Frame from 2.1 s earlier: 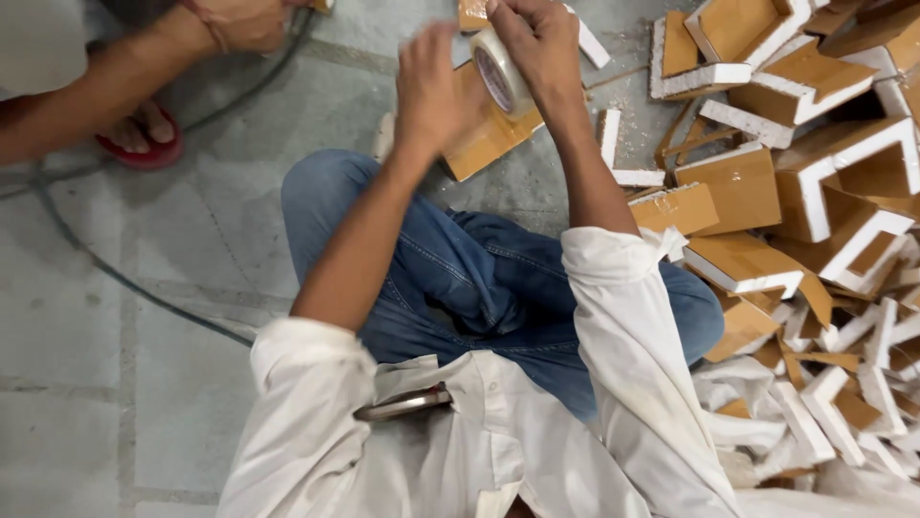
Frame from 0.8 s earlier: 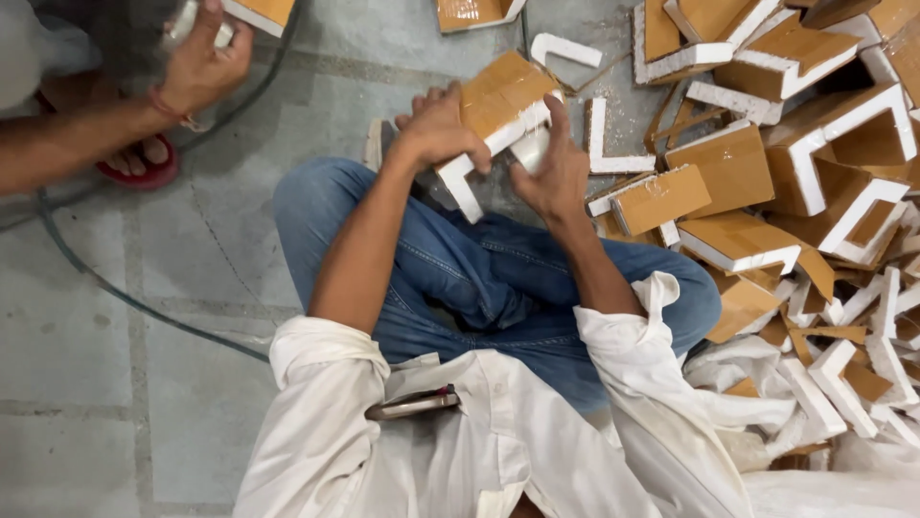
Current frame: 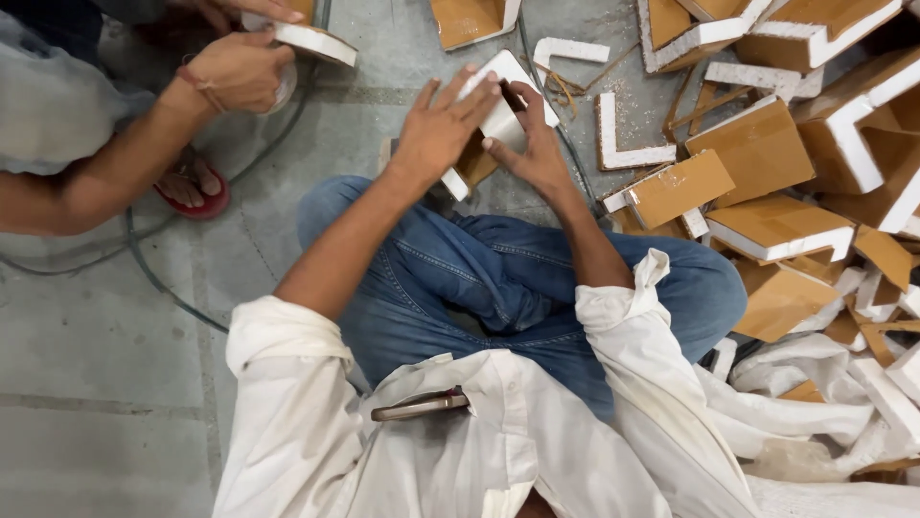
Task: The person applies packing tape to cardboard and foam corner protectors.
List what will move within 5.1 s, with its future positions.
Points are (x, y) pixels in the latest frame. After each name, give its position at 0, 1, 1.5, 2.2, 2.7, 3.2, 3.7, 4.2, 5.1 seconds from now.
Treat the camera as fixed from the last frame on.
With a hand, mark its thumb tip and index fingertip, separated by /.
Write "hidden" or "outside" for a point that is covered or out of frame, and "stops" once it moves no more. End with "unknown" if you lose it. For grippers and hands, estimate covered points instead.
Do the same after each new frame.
clear packing tape roll: (503, 127) (520, 168) (528, 186) (534, 193) (524, 203) (556, 192) (649, 168) (792, 188) (742, 193)
taped cardboard and foam corner protector: (482, 122) (503, 120) (503, 125) (485, 104) (478, 119) (468, 112) (504, 104) outside hidden
left hand: (467, 125)/(492, 85) (507, 113)/(509, 112) (518, 136)/(524, 127) (502, 113)/(501, 112) (507, 140)/(511, 114) (455, 101)/(432, 56) (474, 92)/(473, 97) outside (509, 125)/(510, 110)
right hand: (486, 143)/(515, 83) (517, 138)/(533, 128) (519, 148)/(511, 151) (508, 188)/(504, 182) (515, 184)/(507, 179) (556, 165)/(544, 162) (665, 152)/(644, 142) (862, 196)/(847, 179) (801, 187)/(796, 175)

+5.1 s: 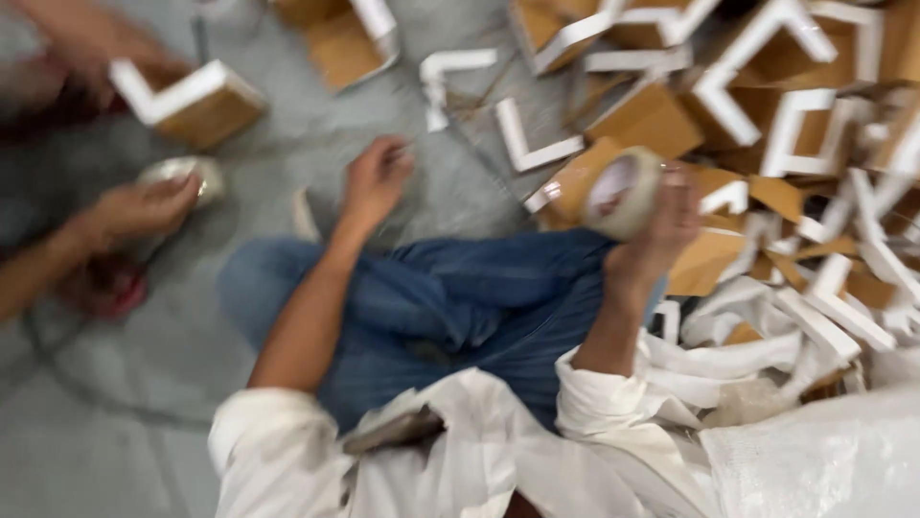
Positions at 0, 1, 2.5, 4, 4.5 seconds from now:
clear packing tape roll: (622, 194) (494, 219) (427, 241) (376, 185) (372, 188)
brown cardboard corner piece with foam lining: (644, 122) (644, 122) (644, 122) (644, 122) (652, 88)
left hand: (406, 159)/(404, 143) (480, 214)/(486, 205) (490, 199)/(472, 155) (410, 140)/(388, 101) (410, 143)/(388, 102)
right hand: (669, 183)/(663, 171) (512, 199)/(503, 181) (410, 227)/(418, 145) (644, 188)/(619, 135) (692, 122)/(704, 68)

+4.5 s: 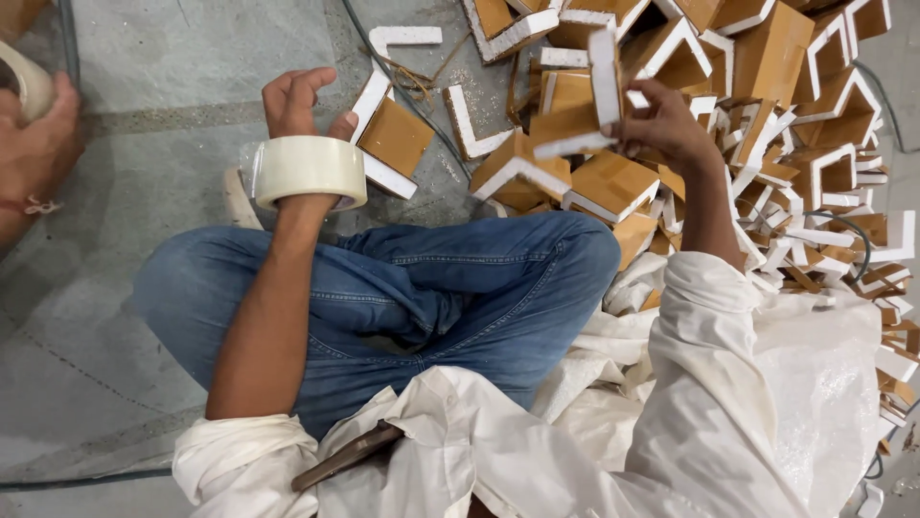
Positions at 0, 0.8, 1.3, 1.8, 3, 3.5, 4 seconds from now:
clear packing tape roll: (308, 173) (317, 181) (380, 221) (339, 233) (285, 181) (287, 180) (293, 181)
folded cardboard and foam corner piece: (517, 173) (510, 125) (431, 140) (419, 159) (364, 150) (367, 146) (352, 154)
left hand: (353, 125)/(333, 76) (379, 137)/(364, 94) (420, 162)/(410, 101) (421, 213)/(398, 108) (322, 118)/(289, 80) (322, 117)/(290, 79) (315, 123)/(288, 84)
right hand: (613, 131)/(620, 86) (551, 140)/(563, 95) (476, 162)/(465, 151) (481, 171)/(467, 126) (400, 168)/(415, 137) (405, 167)/(414, 137) (441, 158)/(487, 117)

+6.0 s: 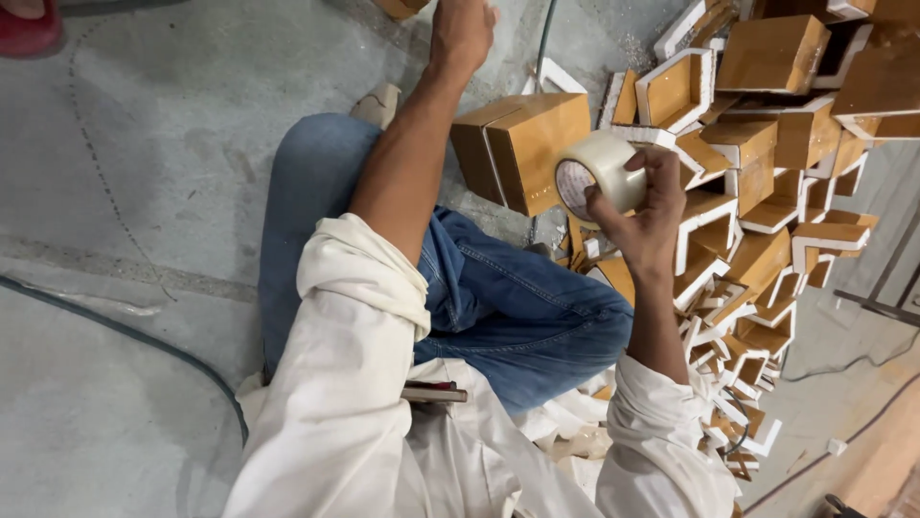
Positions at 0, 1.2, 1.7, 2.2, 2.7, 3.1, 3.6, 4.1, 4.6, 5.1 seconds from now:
clear packing tape roll: (601, 178) (605, 177) (621, 175) (624, 175) (594, 209) (569, 200) (562, 200) (570, 209) (570, 209) (594, 227)
L-shaped cardboard and foam piece: (479, 155) (505, 168) hidden hidden hidden hidden hidden hidden hidden hidden
folded cardboard and foam corner piece: (532, 147) (540, 146) (578, 156) (567, 151) (573, 145) (572, 144) (589, 150) (583, 144) (585, 142) (578, 138)
left hand: (497, 15)/outside (536, 72)/(520, 108) (555, 239)/(565, 110) (545, 207)/(563, 138) (548, 194)/(552, 126) (545, 201)/(549, 125) (550, 213)/(581, 134) (538, 196)/(608, 127) stops
right hand: (597, 192)/(631, 165) (601, 185)/(638, 165) (612, 181)/(653, 166) (612, 178)/(654, 163) (586, 218)/(620, 178) (559, 218)/(601, 165) (545, 213)/(594, 154) (601, 186)/(641, 161) (593, 191)/(628, 175) (577, 250)/(621, 211)

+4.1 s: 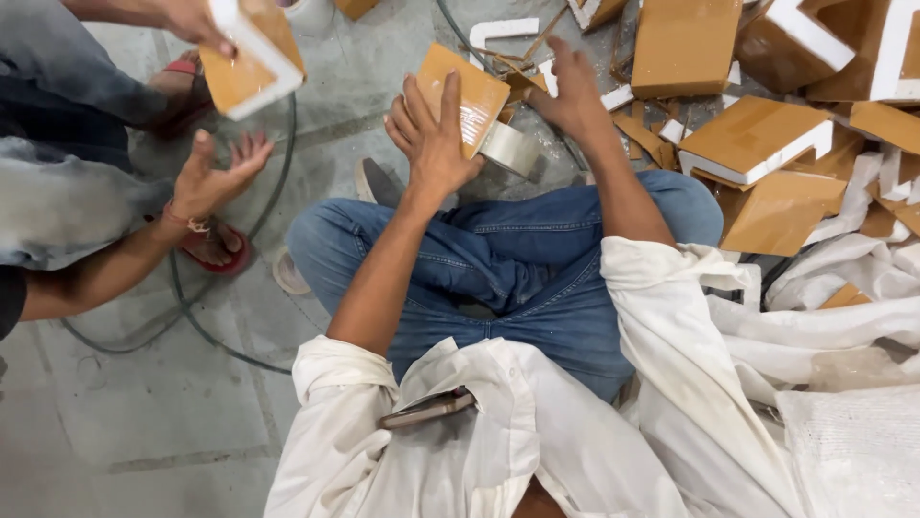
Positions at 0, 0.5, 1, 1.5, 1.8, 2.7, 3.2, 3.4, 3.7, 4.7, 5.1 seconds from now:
clear packing tape roll: (510, 148) (510, 148) (509, 154) (487, 128) (484, 118) (474, 122) (471, 124) (471, 125) (469, 124) (482, 126) (489, 123)
folded cardboard and foam corner piece: (460, 98) (460, 95) (454, 97) (438, 88) (443, 91) (447, 96) (445, 97) (448, 97) (449, 97) (436, 91) (428, 84)
left hand: (481, 161)/(452, 72) (479, 160)/(460, 72) (477, 163)/(459, 76) (485, 149)/(468, 96) (464, 123)/(464, 103) (455, 119)/(451, 87) (450, 120)/(447, 91) (450, 120)/(445, 90) (450, 120)/(446, 92) (462, 134)/(455, 101) (470, 161)/(459, 90)
right hand: (529, 100)/(551, 40) (524, 113)/(546, 67) (516, 183)/(524, 119) (444, 92)/(459, 54) (510, 65)/(520, 22) (504, 120)/(507, 110) (480, 131)/(473, 121) (484, 119)/(471, 109) (494, 118)/(471, 120) (456, 182)/(454, 133) (467, 175)/(463, 141)

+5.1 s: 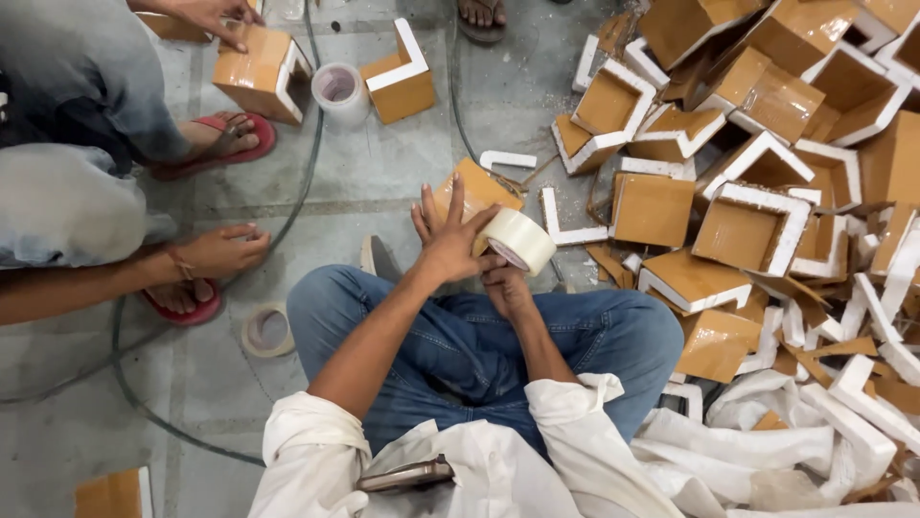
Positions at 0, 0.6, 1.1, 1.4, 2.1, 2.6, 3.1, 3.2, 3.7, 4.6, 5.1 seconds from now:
clear packing tape roll: (519, 240) (524, 255) (518, 258) (516, 254) hidden hidden (486, 277) (488, 278) (610, 320) (536, 272) (568, 260)
folded cardboard and foam corner piece: (474, 201) (470, 207) (473, 207) (475, 207) (462, 209) (449, 208) (443, 202) (446, 203) (418, 197) (428, 199) (423, 192)
left hand: (497, 268)/(498, 210) (489, 255)/(499, 212) (490, 253)/(500, 211) (491, 255)/(502, 209) (494, 242)/(497, 214) (486, 239)/(482, 231) (485, 238)/(482, 230) (485, 240)/(483, 233) (474, 222)/(469, 185) (485, 223)/(485, 217) (419, 252)/(449, 241)
right hand: (488, 279)/(489, 251) (489, 285)/(492, 255) (519, 286)/(552, 245) (516, 258)/(526, 238) (488, 251)/(488, 228) (478, 252)/(487, 227) (482, 247)/(474, 241) (484, 249)/(475, 243) (621, 334)/(622, 312) (540, 245)/(526, 247) (580, 231)/(567, 231)

